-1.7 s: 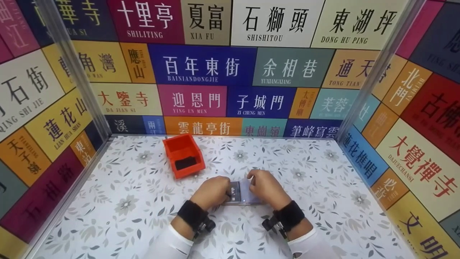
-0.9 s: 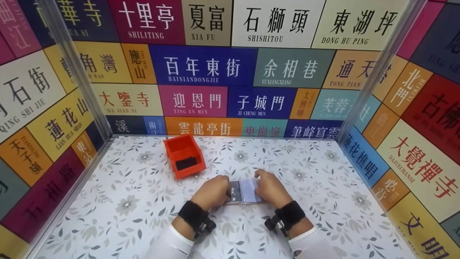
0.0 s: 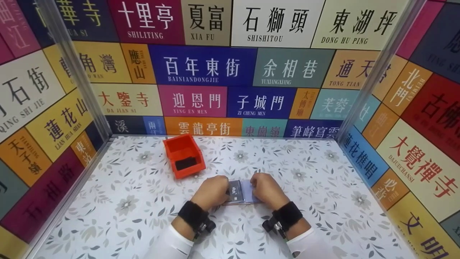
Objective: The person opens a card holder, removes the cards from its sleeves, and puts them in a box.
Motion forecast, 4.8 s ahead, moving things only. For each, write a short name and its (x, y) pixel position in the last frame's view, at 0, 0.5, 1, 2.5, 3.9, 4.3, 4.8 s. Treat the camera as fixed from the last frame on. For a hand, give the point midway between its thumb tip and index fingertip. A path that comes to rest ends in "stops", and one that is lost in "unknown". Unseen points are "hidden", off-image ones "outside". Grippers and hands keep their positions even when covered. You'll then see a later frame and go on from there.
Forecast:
black card with white lettering: (235, 191) (235, 191) (236, 191) (237, 189) (241, 173) (241, 173) (236, 166)
left hand: (232, 191) (235, 191) (235, 192) (234, 192) (240, 167) (243, 169) (236, 163)
right hand: (259, 185) (252, 178) (248, 180) (242, 183) (248, 169) stops

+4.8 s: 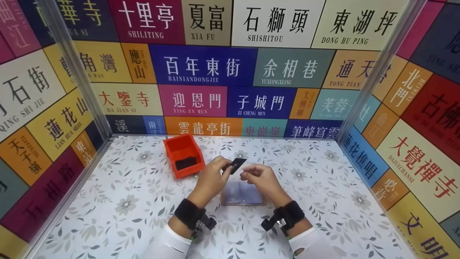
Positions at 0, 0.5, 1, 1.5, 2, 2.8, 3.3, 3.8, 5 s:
black card with white lettering: (236, 166) (212, 163) (191, 160) (193, 161) (190, 160) (186, 163) stops
left hand: (236, 163) (208, 152) (192, 153) (193, 160) (193, 164) (228, 178) (231, 193) stops
right hand: (247, 169) (252, 180) (254, 187) (253, 188) (253, 188) (253, 188) (253, 188) (253, 189) (241, 194)

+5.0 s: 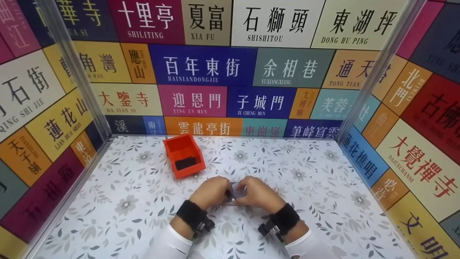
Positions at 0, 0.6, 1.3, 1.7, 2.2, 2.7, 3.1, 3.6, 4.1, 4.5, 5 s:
right hand: (241, 194) (250, 181) (259, 181) (257, 183) (256, 185) (257, 185) (257, 185) (257, 185) (251, 183) (247, 184) (245, 182)

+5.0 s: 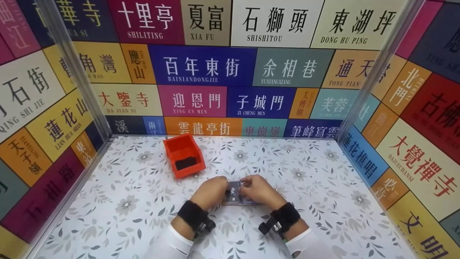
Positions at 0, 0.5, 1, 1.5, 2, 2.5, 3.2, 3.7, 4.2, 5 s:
black card with white lettering: (233, 191) (233, 191) (234, 190) (235, 190) (239, 189) (248, 180) (241, 174) (240, 173) (239, 170) hidden
left hand: (229, 190) (230, 190) (230, 190) (230, 190) (230, 190) (230, 191) (242, 170) (242, 168) (239, 164) (201, 151)
right hand: (245, 182) (245, 181) (245, 184) (246, 183) (247, 183) (257, 175) (250, 171) (248, 170) (247, 170) (252, 183)

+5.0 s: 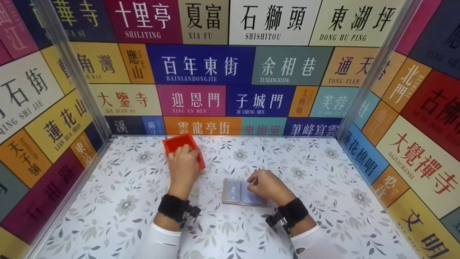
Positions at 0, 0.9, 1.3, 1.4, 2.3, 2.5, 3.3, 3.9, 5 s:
left hand: (200, 151) (192, 157) (194, 164) (194, 164) (219, 170) (225, 179) (232, 189) stops

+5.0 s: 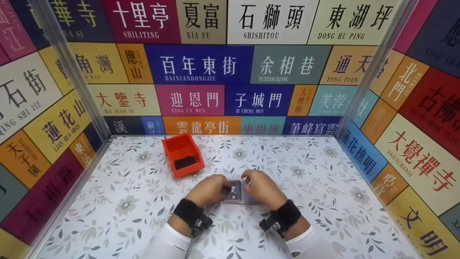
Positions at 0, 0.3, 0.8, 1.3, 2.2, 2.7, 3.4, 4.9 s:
black card with white lettering: (234, 191) (234, 191) (234, 191) (234, 191) (235, 189) (235, 189) (237, 188) (245, 176)
right hand: (248, 178) (257, 172) (260, 177) (247, 179) (247, 180) (247, 177) (249, 181) (255, 170)

